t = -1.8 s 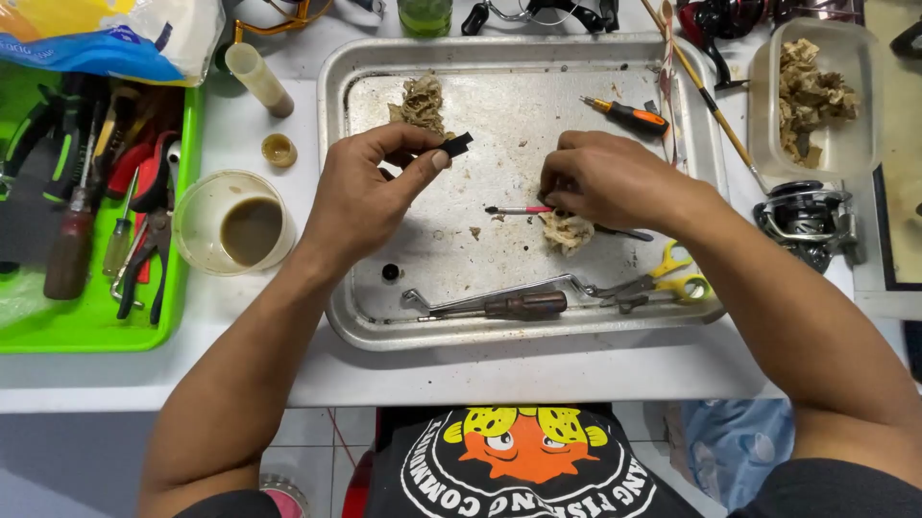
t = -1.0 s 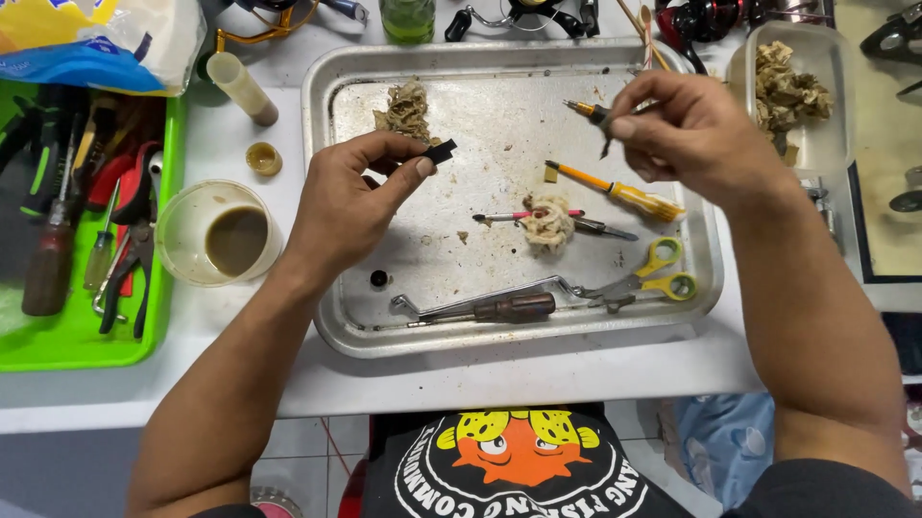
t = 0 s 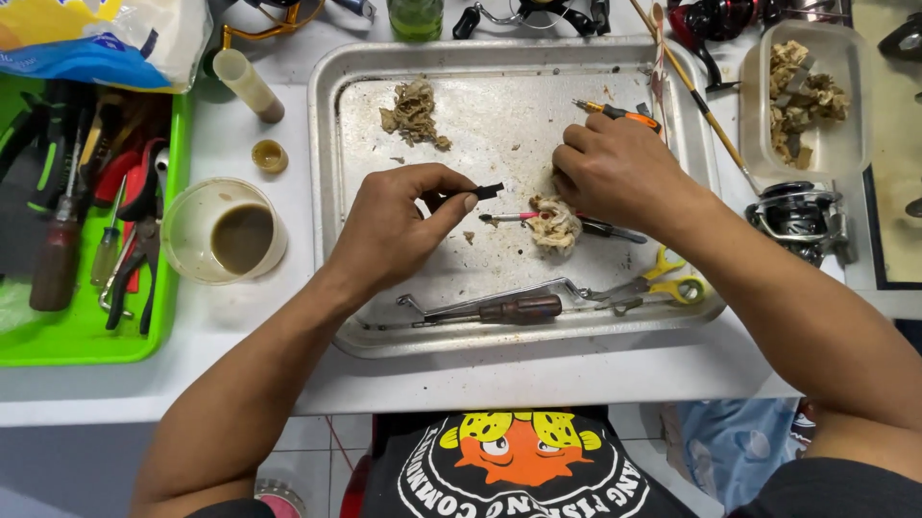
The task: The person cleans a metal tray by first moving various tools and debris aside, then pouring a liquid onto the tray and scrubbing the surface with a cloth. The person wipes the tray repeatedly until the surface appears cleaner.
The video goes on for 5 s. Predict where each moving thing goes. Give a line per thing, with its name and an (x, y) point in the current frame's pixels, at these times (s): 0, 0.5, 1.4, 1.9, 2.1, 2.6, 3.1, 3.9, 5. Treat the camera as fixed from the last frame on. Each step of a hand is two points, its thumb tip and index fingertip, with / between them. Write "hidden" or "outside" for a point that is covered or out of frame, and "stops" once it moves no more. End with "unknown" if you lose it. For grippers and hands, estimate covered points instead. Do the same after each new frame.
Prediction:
black sandpaper strip: (484, 191) (503, 195) (510, 218) (485, 183) (485, 186) (478, 180) (477, 181) (480, 183) (487, 212)
small olive sandpaper scrap: (546, 182) (530, 189) (524, 213) hidden hidden hidden hidden hidden hidden
small gray sandpaper square: (644, 109) (644, 109) (644, 109) (644, 109) (644, 109) (644, 109) (643, 112) (667, 133) hidden
black and orange screwdriver: (621, 115) (621, 115) (621, 115) (621, 115) (625, 117) (548, 120) stops
left hand: (468, 196)/(476, 191) (491, 206)/(498, 197) (504, 229)/(510, 218) (473, 192)/(477, 191) (475, 194)/(480, 190) (467, 191)/(470, 185) (466, 189)/(470, 188) (468, 193)/(471, 188) (468, 215)/(479, 207)
right hand: (557, 176)/(575, 169) (545, 195)/(544, 199) (529, 220)/(537, 224) (668, 121)/(674, 107) (625, 143)/(650, 123) (660, 109)/(659, 96) (649, 114)/(653, 110) (672, 126)/(665, 131) (576, 240)/(569, 215)

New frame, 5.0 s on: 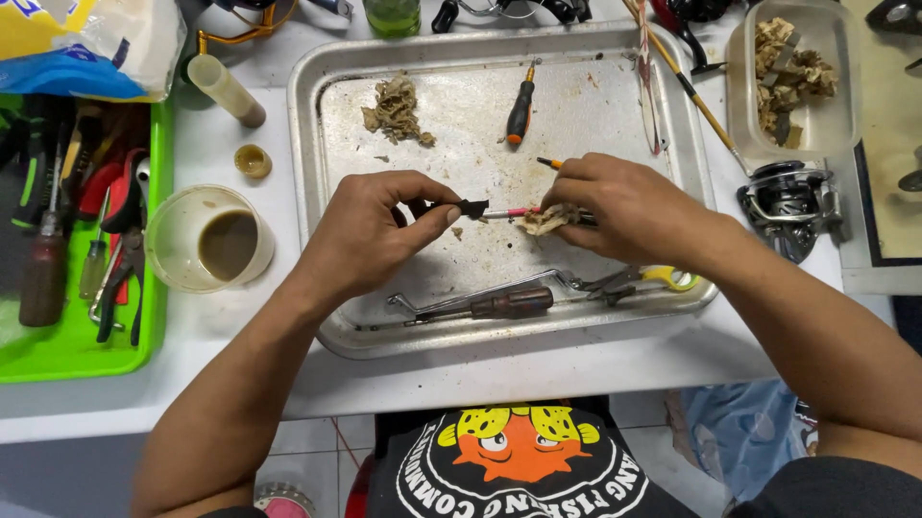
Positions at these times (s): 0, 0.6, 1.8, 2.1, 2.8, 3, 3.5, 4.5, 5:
black sandpaper strip: (470, 209) (462, 195) (456, 191) (453, 190) (455, 190) (456, 191) (456, 194) (451, 189) (382, 135)
crumpled whitish tissue wad: (552, 219) (589, 111) (589, 111) (589, 111) (589, 111) (589, 111) (589, 111) (584, 109) (500, 74)
metal tweezers: hidden hidden (578, 220) (585, 219) (600, 207) (601, 208) (568, 221) (599, 231) (599, 231)
left hand: (450, 213)/(461, 204) (441, 198)/(450, 192) (436, 194)/(445, 190) (432, 194)/(441, 189) (433, 194)/(445, 189) (433, 195)/(445, 189) (434, 195)/(445, 189) (435, 192)/(442, 188) (368, 144)/(369, 134)
right hand: (565, 232)/(556, 207) (532, 211)/(526, 199) (593, 220)/(591, 205) (583, 225)/(584, 208) (584, 221)/(583, 210) (589, 214)/(589, 207) (558, 225)/(558, 206) (593, 126)/(603, 118) (525, 81)/(527, 73)

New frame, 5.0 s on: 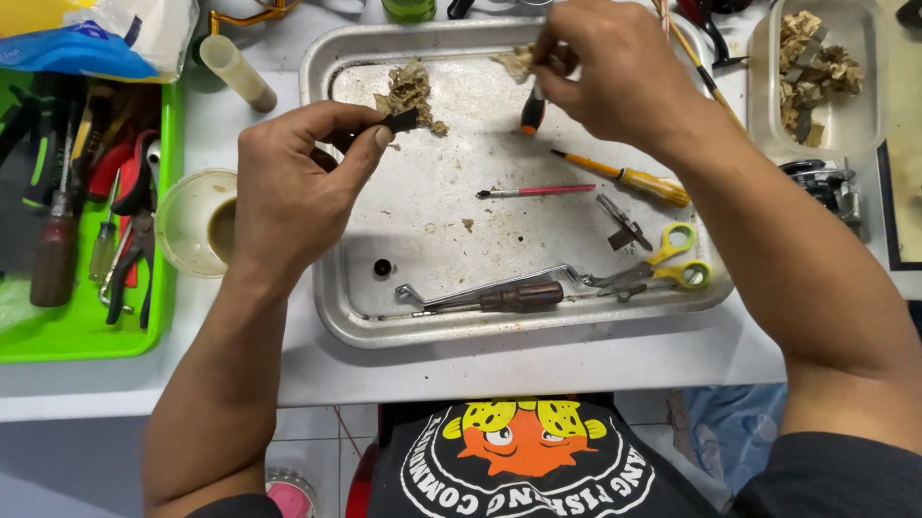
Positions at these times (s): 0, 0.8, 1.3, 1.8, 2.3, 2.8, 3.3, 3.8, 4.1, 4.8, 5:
black sandpaper strip: (399, 121) (398, 122) (250, 54) (162, 23) (169, 25) (168, 39) (185, 28) (234, 52) (289, 95) (375, 138) (369, 133)
crumpled whitish tissue wad: (519, 62) (437, 71) stops
small pink paintbrush: (536, 191) (536, 191) (527, 200) (315, 109) (270, 123) (278, 120) stops
small black round cap: (382, 268) (382, 268) (382, 268) (382, 268) (382, 268) (382, 268) (382, 248) (684, 51) (747, 139) (744, 225) (744, 225)
left hand: (385, 130)/(386, 120) (384, 129)/(387, 120) (240, 63)/(230, 54) (152, 41)/(152, 38) (157, 44)/(155, 35) (156, 38)/(163, 35) (177, 42)/(178, 37) (218, 69)/(211, 59) (278, 100)/(271, 87) (359, 139)/(362, 136) (353, 136)/(357, 129)
right hand: (544, 70)/(547, 62) (451, 85)/(432, 48) (536, 201)/(545, 198) (339, 68)/(339, 76) (280, 89)/(283, 92) (362, 158)/(367, 147) (391, 258)/(389, 238) (668, 66)/(696, 43) (748, 148)/(747, 130) (584, 284)/(590, 239) (528, 301)/(527, 276)

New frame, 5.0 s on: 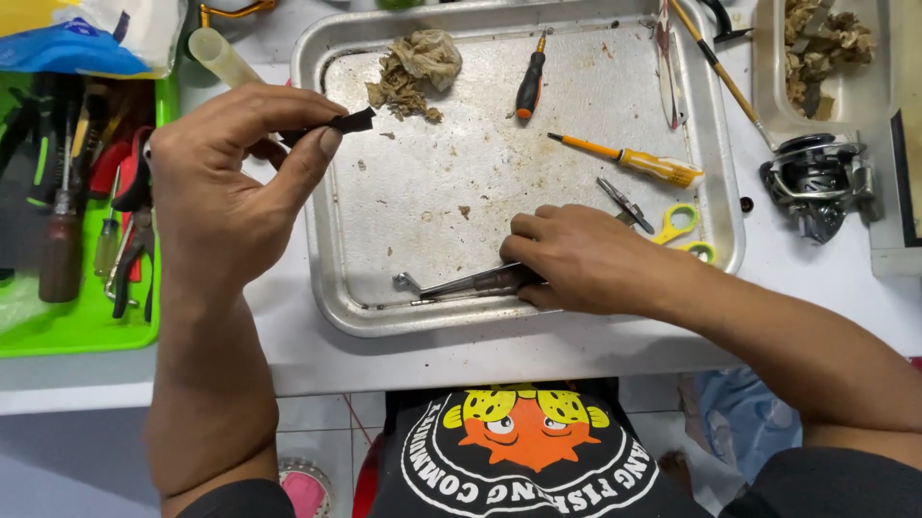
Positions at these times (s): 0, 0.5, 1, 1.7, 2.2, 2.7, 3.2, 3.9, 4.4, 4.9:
black sandpaper strip: (350, 122) (361, 132) (414, 194) (458, 166) (70, 38) (108, 187) (97, 201) (391, 266) (550, 230) (401, 148)
metal tweezers: (624, 204) (624, 204) (624, 204) (624, 204) (624, 204) (649, 190) hidden hidden (512, 147) hidden
wrench and brown-handled driver: (497, 279) (493, 245) (496, 241) (376, 159) (96, 225) (28, 165) (94, 237) (44, 284) stops
yellow-handled scissors: (667, 237) (667, 237) (667, 237) (667, 237) (667, 237) (667, 237) (647, 263) (648, 203) (478, 177) (390, 274)
left hand: (334, 126)/(337, 119) (344, 137)/(350, 129) (397, 196)/(401, 188) (439, 188)/(442, 169) (45, 60)/(31, 48) (99, 190)/(88, 196) (78, 208)/(76, 202) (375, 277)/(380, 257) (534, 235)/(541, 226) (390, 165)/(390, 160)
right hand: (524, 289)/(523, 264) (522, 256)/(526, 243) (511, 239)/(522, 224) (413, 214)/(430, 213) (592, 169)/(611, 141) (623, 195)/(635, 184) (654, 276)/(650, 243) (653, 196)/(651, 181) (504, 158)/(500, 138) (484, 219)/(474, 193)

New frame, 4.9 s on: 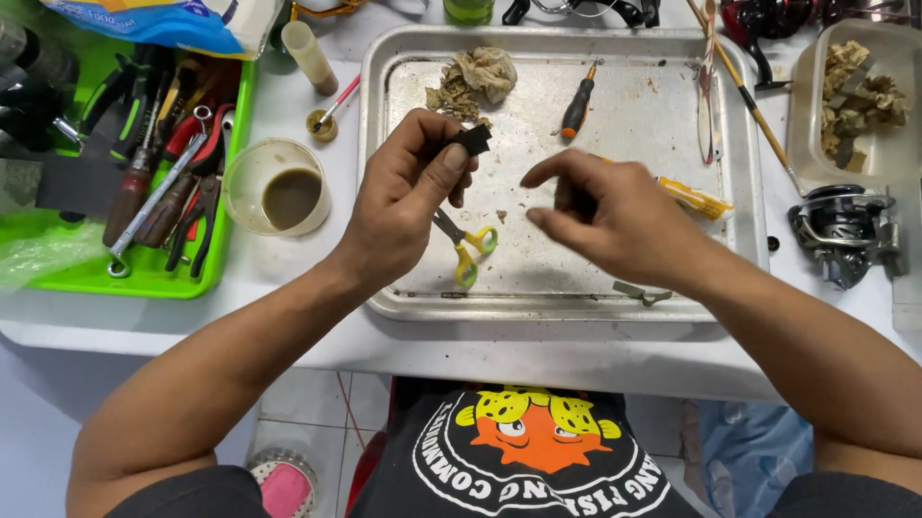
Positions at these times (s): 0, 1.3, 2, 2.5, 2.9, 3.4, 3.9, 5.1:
black sandpaper strip: (473, 140) (177, 185) (555, 161) (147, 166) (159, 154) (535, 219) (201, 164) (196, 215)
black and orange screwdriver: (578, 105) (578, 105) (578, 105) (578, 105) (585, 112) (519, 129) (142, 92) (222, 177)
yellow screwdriver: (680, 193) (680, 193) (680, 193) (661, 184) (612, 70) (563, 127) (563, 111) (173, 170)
metal tweezers: hidden (659, 143) (552, 77) (96, 115) hidden hidden hidden hidden
yellow-handled scissors: (461, 240) (141, 138) (188, 190) stops
left hand: (461, 153)/(460, 150) (153, 187)/(155, 183) (537, 158)/(536, 159) (128, 172)/(131, 173) (135, 154)/(147, 136) (521, 215)/(524, 212) (179, 165)/(179, 157) (176, 217)/(175, 223)
right hand: (531, 218)/(524, 195) (663, 120)/(627, 122) (564, 71)/(561, 60) (660, 197)/(667, 188) (576, 85)/(606, 92) (512, 133)/(517, 133) (552, 73)/(539, 101) (649, 123)/(647, 115)

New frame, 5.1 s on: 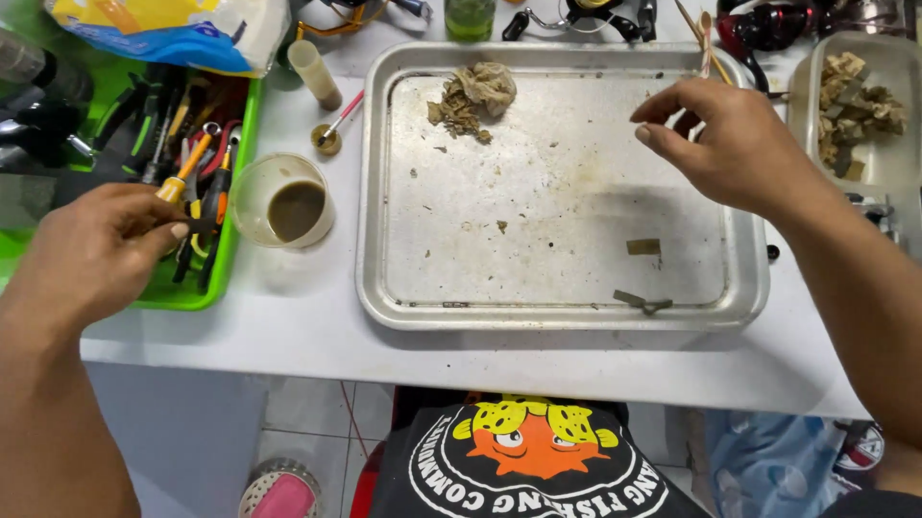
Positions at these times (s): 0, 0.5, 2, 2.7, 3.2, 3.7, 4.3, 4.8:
black sandpaper strip: (199, 226) (218, 206) (574, 273) (570, 271) (519, 195) (508, 182) (468, 179) (432, 244)
yellow screwdriver: (176, 183) (203, 189) stops
brown rectangular sandpaper piece: (643, 246) (642, 249) (593, 239) hidden hidden hidden hidden hidden
twisted gray sandpaper scrap: (657, 305) (657, 305) (637, 281) (742, 138) hidden hidden hidden hidden
gray-green sandpaper strip: (628, 298) (628, 298) (628, 298) (628, 298) (628, 298) (671, 248) hidden hidden
left hand: (180, 228)/(178, 234) (199, 211)/(199, 199) (566, 272)/(567, 270) (559, 271)/(562, 269) (505, 195)/(508, 195) (494, 184)/(495, 179) (457, 184)/(456, 181) (420, 248)/(422, 247)
right hand: (642, 133)/(640, 125) (654, 253)/(651, 243) (645, 286)/(646, 275) (752, 134)/(752, 134) (655, 283)/(629, 258) (683, 252)/(672, 246) (778, 136)/(789, 122) (694, 129)/(734, 118)

